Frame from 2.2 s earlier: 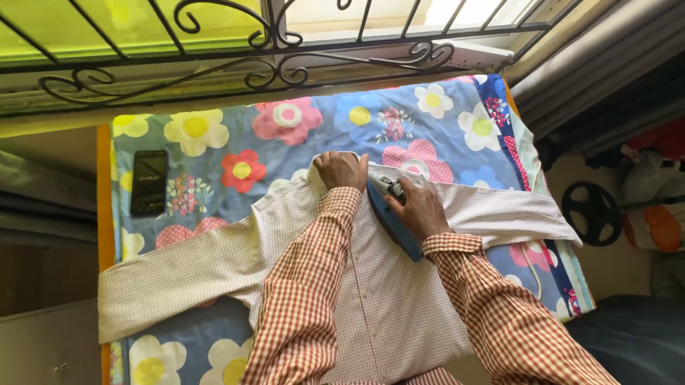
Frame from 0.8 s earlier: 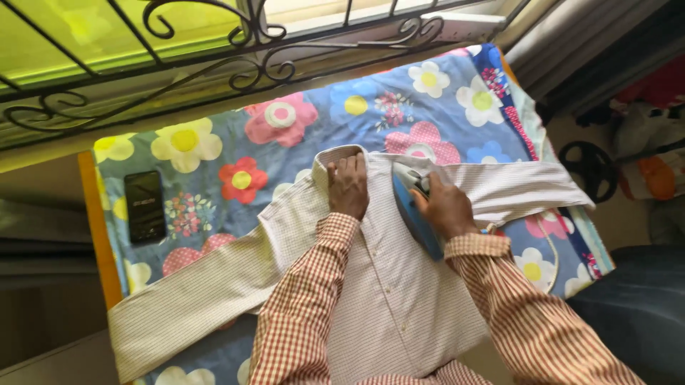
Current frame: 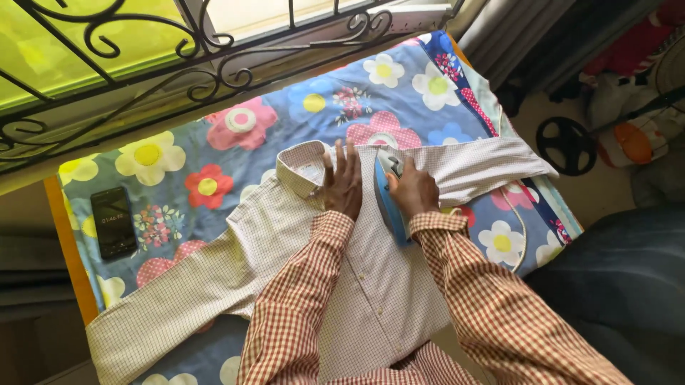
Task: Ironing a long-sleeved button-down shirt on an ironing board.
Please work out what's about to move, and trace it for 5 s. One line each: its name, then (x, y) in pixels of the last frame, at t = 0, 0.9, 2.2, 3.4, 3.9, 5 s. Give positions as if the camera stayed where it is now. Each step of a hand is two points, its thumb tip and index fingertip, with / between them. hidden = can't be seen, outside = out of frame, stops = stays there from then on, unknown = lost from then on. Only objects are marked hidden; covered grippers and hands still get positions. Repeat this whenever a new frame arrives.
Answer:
blue clothes iron: (392, 192) (430, 256) (373, 239) (367, 239) (367, 239) (378, 241)
white checked button-down shirt: (353, 251) (353, 251) (353, 251) (340, 257) (346, 254) (337, 256)
left hand: (346, 174)/(349, 148) (399, 189)/(403, 161) (268, 284)/(259, 268) (321, 212)/(317, 214) (321, 214)/(315, 216) (311, 232)/(310, 212)
right hand: (387, 175)/(406, 168) (424, 242)/(445, 228) (359, 229)/(368, 215) (324, 211)/(328, 203) (326, 209)/(327, 204) (372, 243)/(367, 221)

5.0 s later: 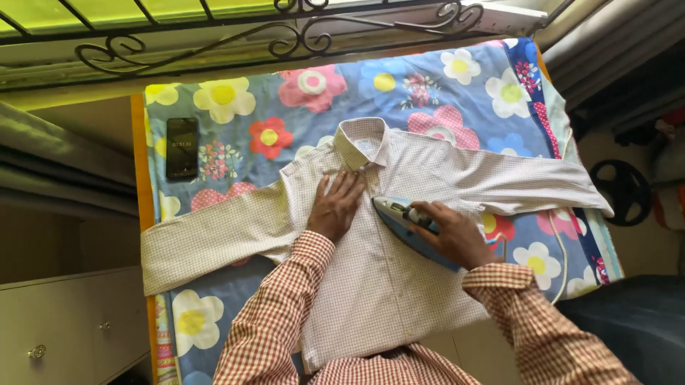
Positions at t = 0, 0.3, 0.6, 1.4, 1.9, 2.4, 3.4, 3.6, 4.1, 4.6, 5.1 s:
blue clothes iron: (415, 229) (409, 213) (422, 252) (331, 180) (331, 171) (315, 189) (310, 302) (310, 308) (321, 312) (323, 243) (314, 317)
left hand: (355, 203)/(359, 185) (344, 201)/(353, 184) (350, 216)/(361, 203) (285, 170)/(276, 164) (287, 181)/(298, 166) (278, 165)/(267, 158) (266, 244)/(255, 262) (261, 246)/(253, 253) (260, 245)/(252, 254) (301, 297)/(288, 316) (298, 371)/(293, 372)
right hand: (412, 227)/(413, 206) (408, 212)/(402, 191) (417, 247)/(423, 222) (326, 162)/(343, 145) (326, 153)/(341, 146) (306, 174)/(320, 159) (303, 308)/(308, 276) (306, 321)/(307, 286) (318, 325)/(322, 292) (318, 233)/(334, 216) (307, 316)/(320, 291)

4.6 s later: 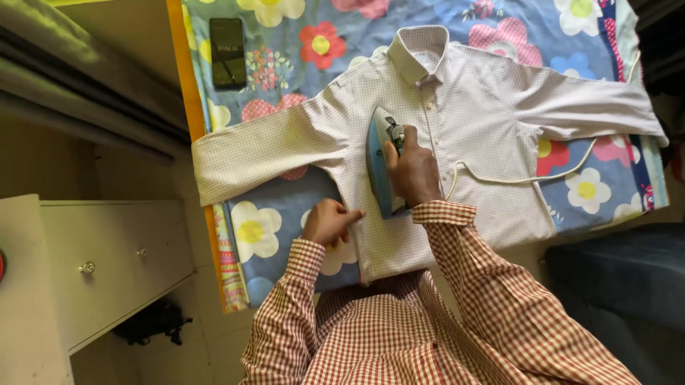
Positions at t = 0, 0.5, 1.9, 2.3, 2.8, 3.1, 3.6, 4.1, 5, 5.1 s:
blue clothes iron: (386, 160) (375, 237) (502, 230) (525, 223) (481, 131) (473, 104) (493, 129) (473, 69) (494, 107) (488, 95)
left hand: (363, 211)/(348, 230) (358, 281)/(351, 283) (445, 257)/(450, 217) (440, 247)/(443, 205) (449, 246)/(453, 205) (448, 219)/(448, 195) (447, 55)/(448, 43) (449, 57)/(446, 38) (447, 104)/(442, 81) (447, 104)/(442, 80)
right hand: (389, 143)/(405, 128) (374, 226)/(385, 204) (507, 217)/(523, 204) (539, 215)/(553, 202) (483, 116)/(493, 102) (473, 84)/(484, 71) (494, 116)/(505, 99) (474, 55)/(488, 41) (501, 91)/(516, 80) (493, 72)/(509, 62)

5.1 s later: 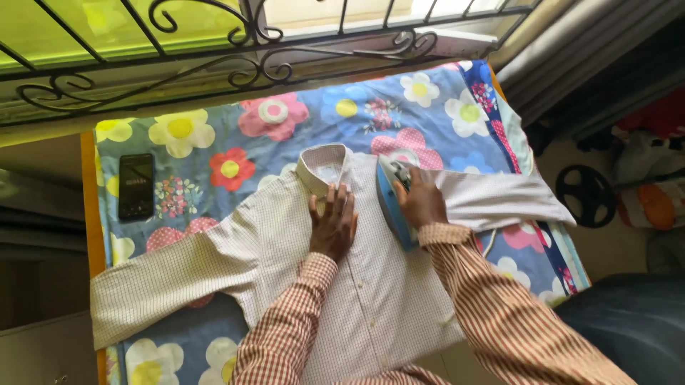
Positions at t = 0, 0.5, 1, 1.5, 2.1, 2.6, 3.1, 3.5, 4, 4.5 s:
blue clothes iron: (396, 200) (435, 351) (581, 374) (500, 269) (279, 247) (270, 242) (279, 248) outside outside (401, 306)
left hand: (358, 214)/(350, 192) (357, 215)/(349, 194) (415, 333)/(406, 292) (389, 310)/(386, 283) (265, 245)/(243, 221) (257, 242)/(245, 216) (259, 239)/(247, 213) (261, 238)/(250, 212) (284, 248)/(271, 223) (372, 317)/(366, 285)
right hand: (395, 181)/(410, 168) (426, 333)/(436, 310) (588, 370)/(590, 344) (474, 228)/(498, 216) (277, 217)/(290, 204) (290, 212)/(307, 201) (305, 210)/(324, 205) (293, 344)/(308, 319) (381, 340)/(394, 315) (396, 261)/(411, 255)

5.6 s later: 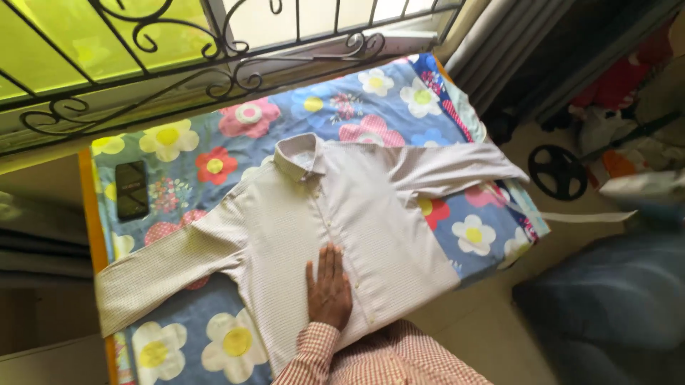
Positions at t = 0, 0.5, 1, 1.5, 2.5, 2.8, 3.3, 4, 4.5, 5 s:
blue clothes iron: (651, 201) outside (441, 69) stops
white checked button-down shirt: (326, 235) (326, 235) (326, 235) (326, 235) (326, 241) (326, 264) (324, 255) (325, 240) (325, 242) (330, 238)
left hand: (343, 275)/(334, 247) (346, 278)/(336, 250) (355, 282)/(346, 254) (400, 195)/(400, 169) (363, 165)/(352, 170) (338, 193)/(325, 194) (343, 206)/(331, 203) (401, 217)/(388, 198) (411, 230)/(389, 223) (397, 235)/(389, 223)
right hand: (656, 193)/(662, 173) (583, 17)/outside (435, 89)/(438, 74) (463, 130)/(486, 126) (468, 169)/(450, 166) (439, 194)/(421, 192) (429, 199)/(438, 161) (497, 165)/(497, 160) (503, 169)/(506, 165) (502, 176)/(507, 168)

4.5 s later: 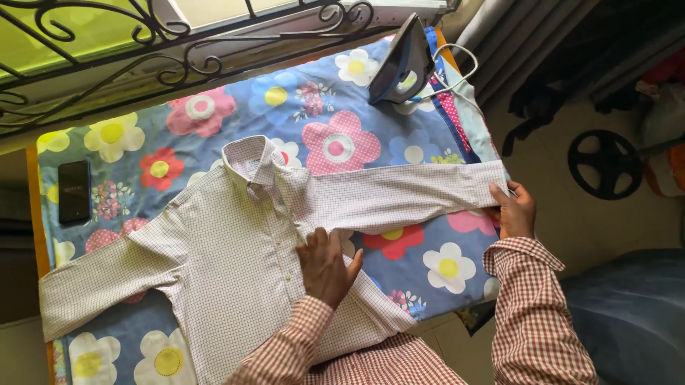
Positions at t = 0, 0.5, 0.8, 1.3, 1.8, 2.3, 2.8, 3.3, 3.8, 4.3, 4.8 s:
blue clothes iron: (401, 64) (401, 64) (401, 64) (397, 49) (357, 188) (325, 206) (324, 223) (386, 209) (388, 203) (428, 203) (462, 206)
left hand: (360, 254)/(336, 243) (337, 263)/(329, 248) (373, 227)/(367, 193) (355, 259)/(335, 234) (334, 270)/(333, 249) (340, 260)/(332, 241) (331, 250)/(321, 227) (382, 216)/(368, 184) (377, 212)/(363, 180) (378, 210)/(360, 177) (402, 209)/(395, 176)
right hand: (492, 185)/(499, 179) (488, 194)/(499, 184) (434, 193)/(443, 164) (409, 62)/(416, 54) (367, 181)/(394, 176) (329, 197)/(351, 189) (334, 211)/(355, 203) (401, 190)/(427, 190) (407, 218)/(429, 210) (438, 197)/(456, 186) (462, 201)/(482, 196)

